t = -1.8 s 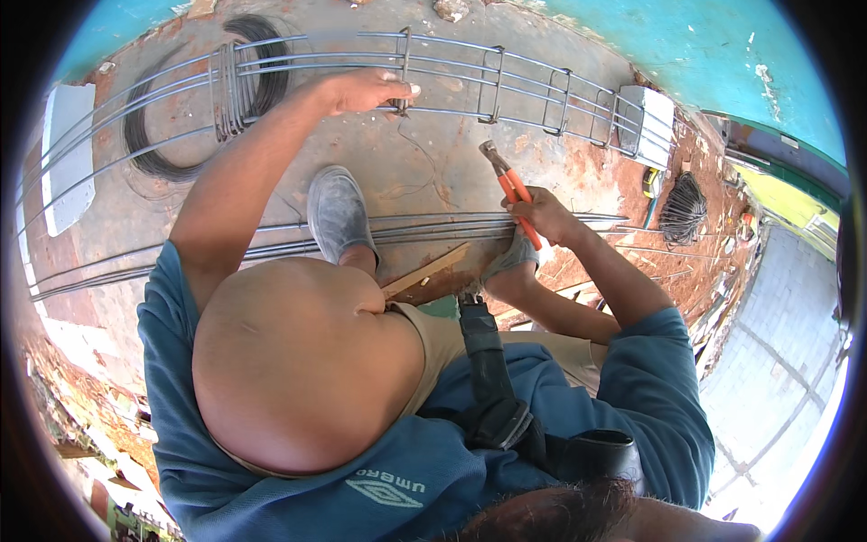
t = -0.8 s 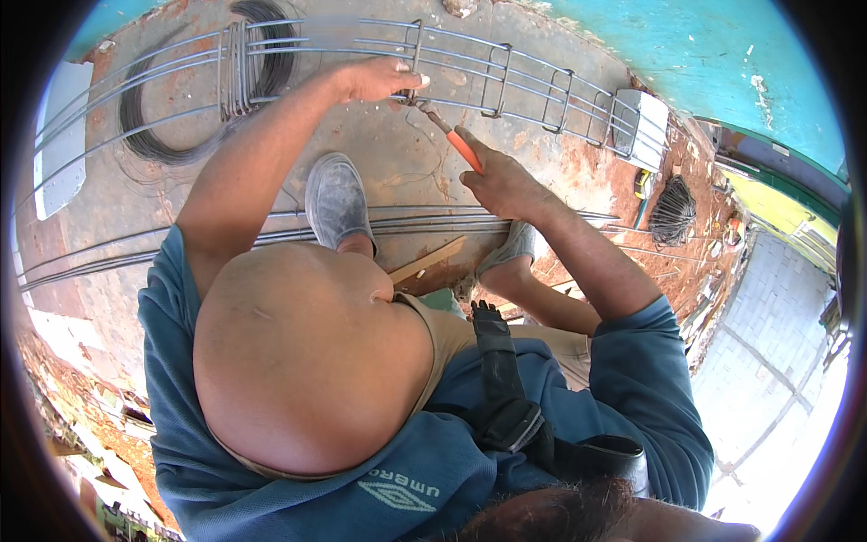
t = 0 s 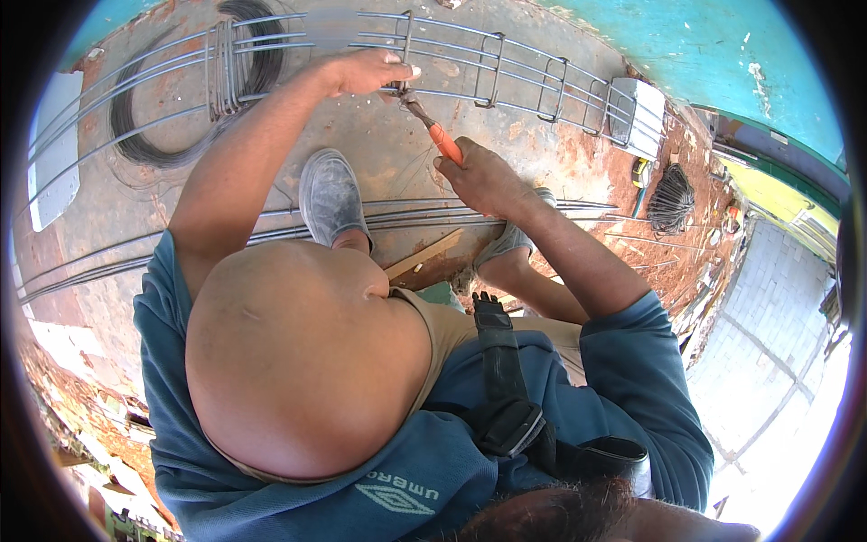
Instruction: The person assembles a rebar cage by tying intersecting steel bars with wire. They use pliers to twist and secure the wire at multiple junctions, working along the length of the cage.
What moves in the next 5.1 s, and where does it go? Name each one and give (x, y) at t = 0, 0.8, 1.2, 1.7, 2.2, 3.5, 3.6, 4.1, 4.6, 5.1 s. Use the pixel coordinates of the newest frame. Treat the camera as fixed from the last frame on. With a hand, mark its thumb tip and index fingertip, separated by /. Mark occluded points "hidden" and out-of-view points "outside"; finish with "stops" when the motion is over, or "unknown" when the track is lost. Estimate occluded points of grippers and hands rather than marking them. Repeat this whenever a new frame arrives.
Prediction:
orange-handled pliers: (442, 138) (433, 144) (431, 156) (437, 143) (429, 159) (432, 147) (434, 146) (433, 150) (472, 152) (498, 133)
short piece of tie wire: hidden hidden hidden hidden hidden hidden hidden hidden (395, 157) (415, 130)
left hand: (423, 77)/(404, 76) (417, 76)/(396, 86) (420, 75)/(404, 85) (421, 77)/(401, 81) (417, 78)/(401, 85) (419, 78)/(397, 85) (416, 82)/(385, 84) (415, 129)/(416, 143) (397, 151)/(403, 166) (418, 97)/(434, 108)
right hand: (439, 168)/(454, 165) (424, 167)/(436, 175) (425, 175)/(427, 168) (442, 176)/(451, 137) (405, 164)/(402, 181) (420, 176)/(435, 165) (422, 174)/(441, 168) (420, 170)/(438, 180) (443, 170)/(471, 146) (420, 134)/(396, 135)

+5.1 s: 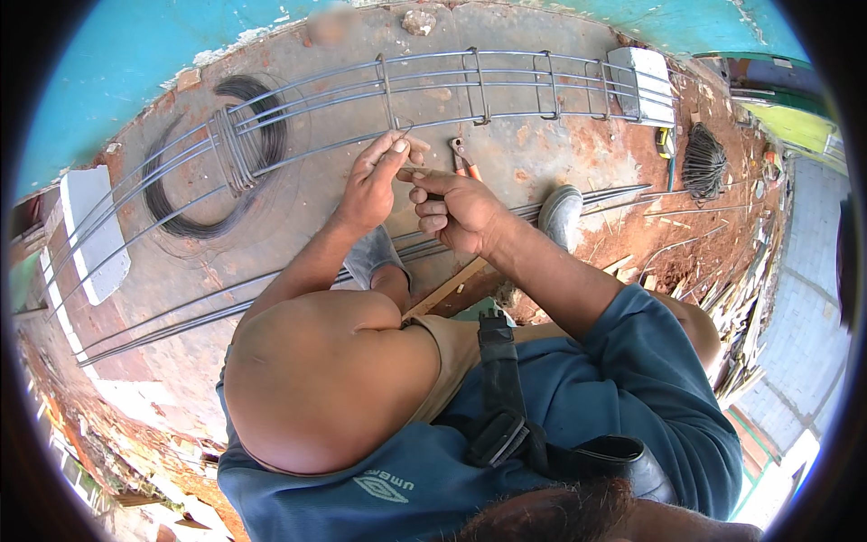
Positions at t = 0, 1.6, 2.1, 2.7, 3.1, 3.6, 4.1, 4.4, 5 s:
short piece of tie wire: (410, 168) (380, 73) (386, 51) (388, 55) (385, 66) (394, 66) (390, 56) (382, 48) (382, 44)
left hand: (401, 139)/(422, 143) (385, 50)/(361, 66) (383, 55)/(363, 64) (385, 58)/(371, 68) (382, 57)/(374, 64) (383, 57)/(370, 63) (382, 58)/(372, 56) (385, 63)/(375, 58) (380, 57)/(373, 59)
right hand: (418, 169)/(398, 175) (387, 94)/(379, 103) (396, 42)/(401, 45) (399, 54)/(400, 53) (401, 71)/(393, 70) (406, 82)/(406, 69) (400, 50)/(405, 49) (386, 36)/(385, 33) (413, 10)/(393, 46)

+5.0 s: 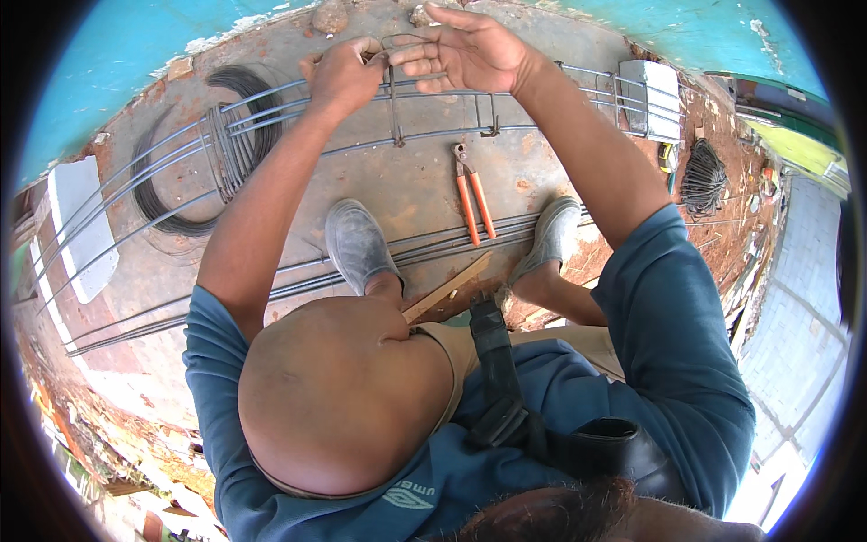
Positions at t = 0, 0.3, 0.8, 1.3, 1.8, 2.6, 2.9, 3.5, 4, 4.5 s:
orange-handled pliers: (470, 191) (470, 191) (505, 205) (494, 4) (436, 4) (472, 34) (444, 9) (443, 15) (475, 46) (467, 27)
left hand: (395, 54)/(386, 54) (394, 44)/(382, 50) (386, 69)/(387, 52) stops
right hand: (438, 8)/(411, 45) (467, 221)/(495, 202) (509, 222)/(513, 236) (531, 2)/outside outside (514, 58)/(511, 33) outside (490, 7)/outside (507, 74)/(516, 51) (501, 30)/(497, 23)

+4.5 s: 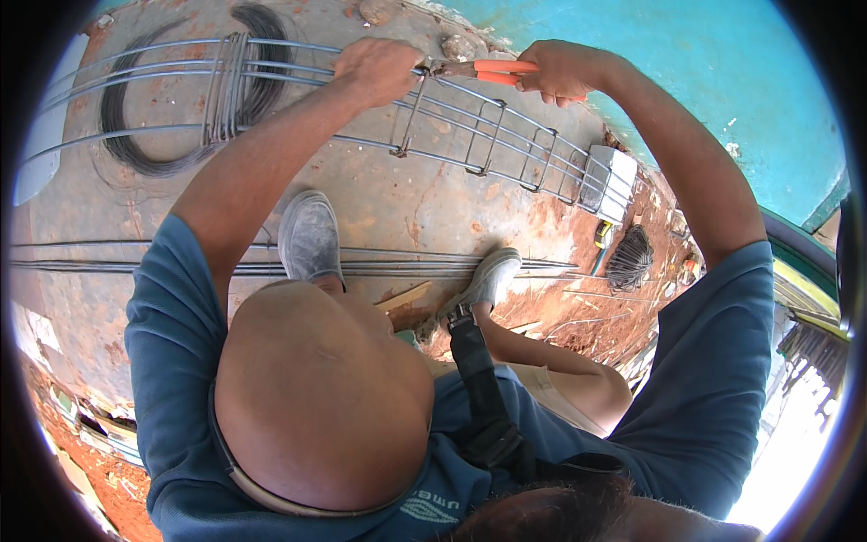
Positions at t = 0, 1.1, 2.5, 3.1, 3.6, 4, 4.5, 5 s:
orange-handled pliers: (494, 70) (450, 238) (436, 235) stops
short piece of tie wire: hidden hidden hidden (394, 209) (410, 220) (429, 192) (422, 150) (419, 148)
left hand: (409, 75)/(404, 68) (405, 76)/(417, 56) (210, 89)/(209, 98) (211, 76)/(207, 94) (210, 69)/(208, 69) (208, 80)/(206, 90) (178, 121)/(178, 130) (191, 133)/(189, 139)
right hand: (525, 85)/(519, 77) (454, 255)/(470, 232) (402, 166)/(407, 155) (406, 218)/(404, 220) (409, 224)/(420, 233) (428, 197)/(439, 210) (424, 158)/(437, 144) (418, 156)/(425, 151)

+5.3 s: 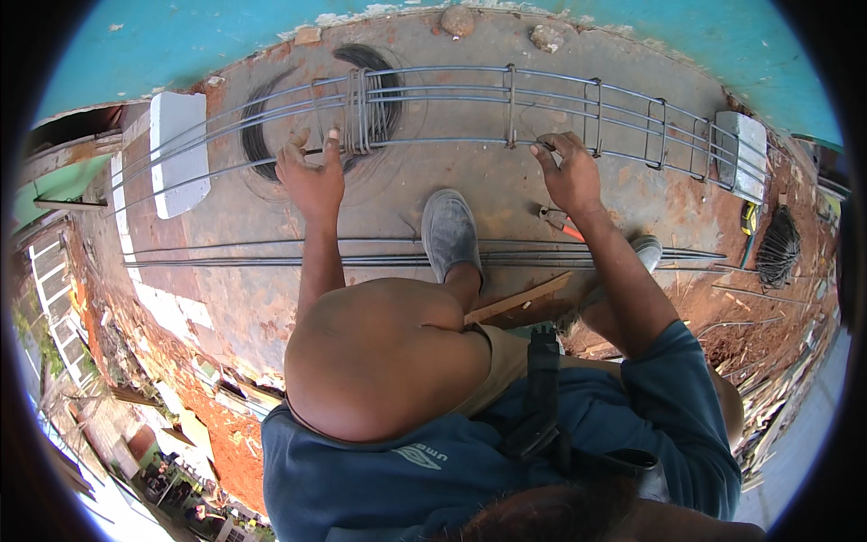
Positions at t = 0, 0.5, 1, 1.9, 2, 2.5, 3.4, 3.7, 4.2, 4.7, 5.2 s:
bunch of steel stirrups: (355, 112) (305, 114) (263, 120) (264, 131) stops
single rectangular steel stirrup: hidden hidden hidden (387, 98) (385, 100) (420, 117) (428, 150) (428, 150) (406, 111) (412, 105) (402, 96)
short piece of tie wire: (538, 141) hidden hidden hidden hidden hidden hidden hidden (461, 189) (453, 195) (452, 210)
left hand: (336, 135)/(302, 133) (321, 126)/(288, 123) (282, 139)/(262, 136) (386, 112)/(369, 114) (388, 110)/(373, 113) (410, 106)/(394, 111) (273, 165)/(262, 158) (352, 172)/(323, 137) (415, 161)/(390, 131) (414, 143)/(397, 139) (414, 129)/(409, 131)
right hand: (537, 149)/(542, 141) (548, 157)/(551, 137) (573, 176)/(579, 154) (532, 230)/(535, 218) (536, 234)/(539, 224) (550, 241)/(549, 230) (529, 142)/(524, 131) (476, 181)/(472, 175) (462, 191)/(460, 190) (452, 200)/(449, 199) (450, 215)/(447, 215)

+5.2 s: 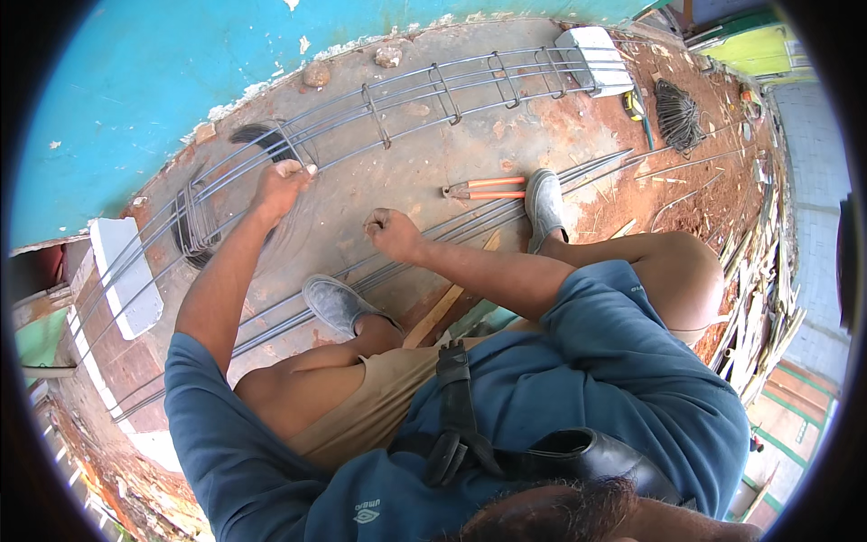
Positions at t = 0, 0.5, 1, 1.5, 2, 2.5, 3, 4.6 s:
short piece of tie wire: (368, 224) (341, 221) (322, 201) (314, 189) (326, 192) (317, 176) (304, 175) (330, 172)
left hand: (312, 170)/(309, 175) (315, 170)/(305, 176) (316, 172)/(292, 169) (315, 175)/(291, 169) (318, 171)/(306, 173) (314, 167)/(303, 180) (305, 176)/(296, 187) (319, 176)/(307, 179)
right hand: (369, 227)/(367, 230) (342, 228)/(341, 233) (320, 207)/(320, 213) (312, 193)/(312, 202) (325, 197)/(323, 201) (323, 183)/(326, 185) (310, 180)/(323, 163) (349, 186)/(352, 179)

